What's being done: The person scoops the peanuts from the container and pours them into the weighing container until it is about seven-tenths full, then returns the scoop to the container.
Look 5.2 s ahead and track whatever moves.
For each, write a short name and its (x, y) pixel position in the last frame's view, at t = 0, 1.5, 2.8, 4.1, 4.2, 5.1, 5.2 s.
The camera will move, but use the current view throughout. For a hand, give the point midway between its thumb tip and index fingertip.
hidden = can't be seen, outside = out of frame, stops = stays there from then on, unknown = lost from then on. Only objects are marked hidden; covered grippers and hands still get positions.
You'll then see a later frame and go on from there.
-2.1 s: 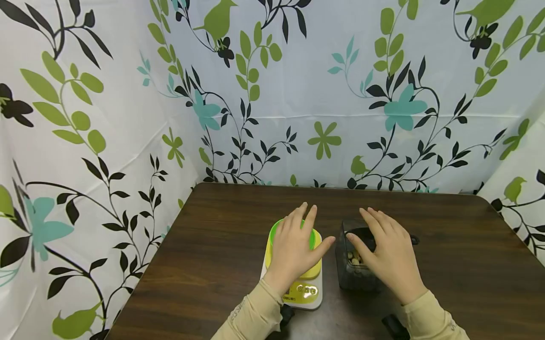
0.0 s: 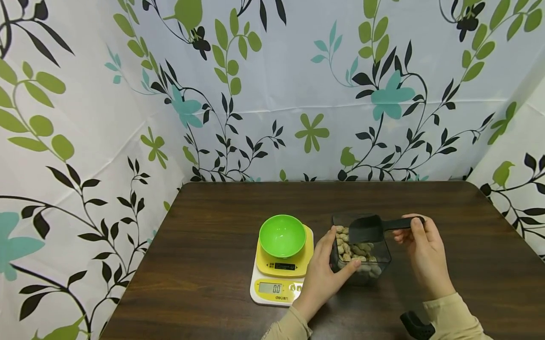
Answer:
black plastic scoop: (376, 228) (371, 233) (370, 236) (370, 237) (370, 237) (363, 242) (363, 242)
right hand: (401, 219) (379, 219) (375, 223) (383, 229) (383, 230) (376, 237) (377, 237)

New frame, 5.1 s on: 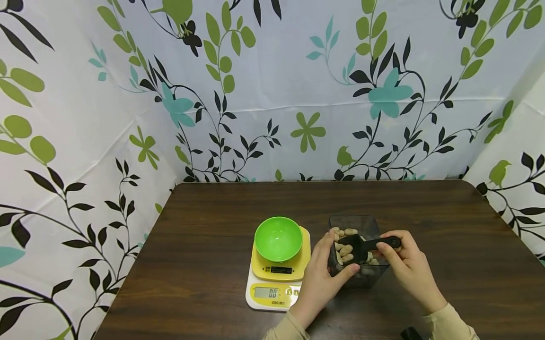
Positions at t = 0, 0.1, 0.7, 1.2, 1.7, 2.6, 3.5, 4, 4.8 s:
black plastic scoop: (362, 246) (363, 246) (365, 248) (363, 247) (364, 245) (367, 247) (366, 243) (373, 242) (371, 223)
scoopful of peanuts in shells: hidden hidden hidden hidden hidden (345, 248) (346, 244) (351, 238) (347, 220)
right hand: (375, 240) (376, 239) (380, 242) (378, 240) (379, 238) (389, 239) (387, 235) (396, 238) (395, 219)

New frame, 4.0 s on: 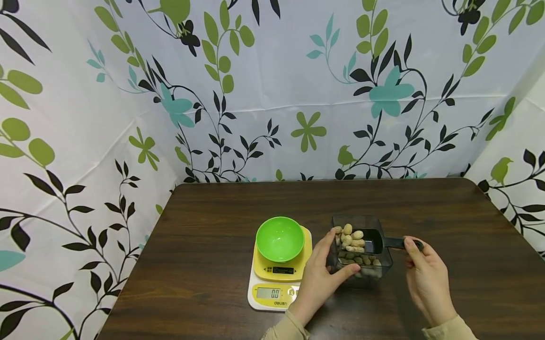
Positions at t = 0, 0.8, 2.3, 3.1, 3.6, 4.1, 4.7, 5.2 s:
black plastic scoop: (375, 242) (373, 224) (312, 221) (309, 230) (311, 222) (345, 208) (381, 213) (381, 222)
scoopful of peanuts in shells: (353, 239) (348, 221) (291, 225) (280, 247) stops
left hand: (341, 245) (331, 238) (273, 237) (270, 241) (271, 234) (295, 228) (325, 232) (340, 239)
right hand: (398, 238) (397, 219) (329, 212) (316, 216) (325, 207) (368, 197) (408, 202) (401, 207)

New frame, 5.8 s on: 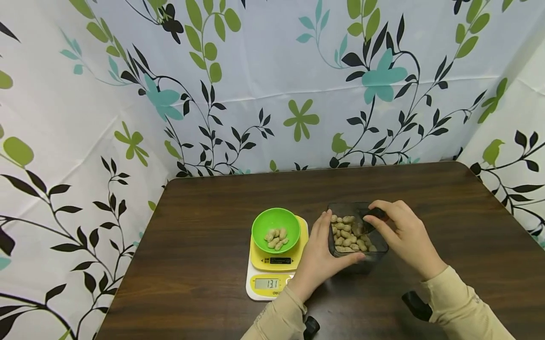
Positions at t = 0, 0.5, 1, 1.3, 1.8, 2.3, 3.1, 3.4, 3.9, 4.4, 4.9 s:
black plastic scoop: (364, 221) (369, 221) (366, 225) (364, 224) (362, 228) (363, 228) (363, 233) (364, 233) (366, 234) (361, 234) (360, 231)
right hand: (364, 214) (371, 214) (376, 216) (376, 215) (377, 218) (380, 220) (383, 226) (385, 226) (387, 229) (377, 228) (372, 220)

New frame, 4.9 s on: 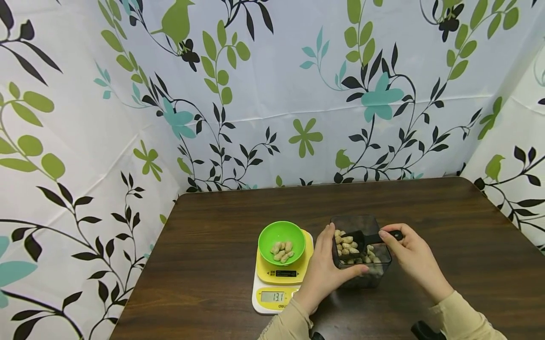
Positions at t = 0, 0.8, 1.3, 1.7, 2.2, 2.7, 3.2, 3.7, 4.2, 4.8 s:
black plastic scoop: (364, 241) (373, 242) (378, 241) (378, 239) (371, 225) (347, 216) (323, 217) (311, 225) (309, 231) (310, 232)
scoopful of peanuts in shells: (349, 246) (354, 244) (359, 242) (359, 239) (350, 225) (327, 218) (306, 220) (296, 230) (298, 237) (282, 243)
right hand: (375, 229) (390, 232) (399, 235) (401, 234) (394, 219) (369, 208) (341, 207) (326, 214) (318, 218) (316, 219)

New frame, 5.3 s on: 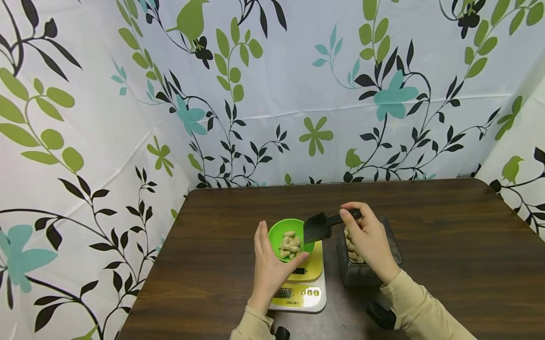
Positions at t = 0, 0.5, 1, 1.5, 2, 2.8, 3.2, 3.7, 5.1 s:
black plastic scoop: (324, 224) (353, 208) (385, 211) (387, 225) (382, 234) (373, 236) (374, 241) (368, 238) (366, 235)
left hand: (281, 235) (305, 227) (336, 238) (350, 241) stops
right hand: (337, 208) (372, 194) (407, 197) (407, 208) (395, 214) (376, 226) (375, 233) (376, 231) (370, 226)

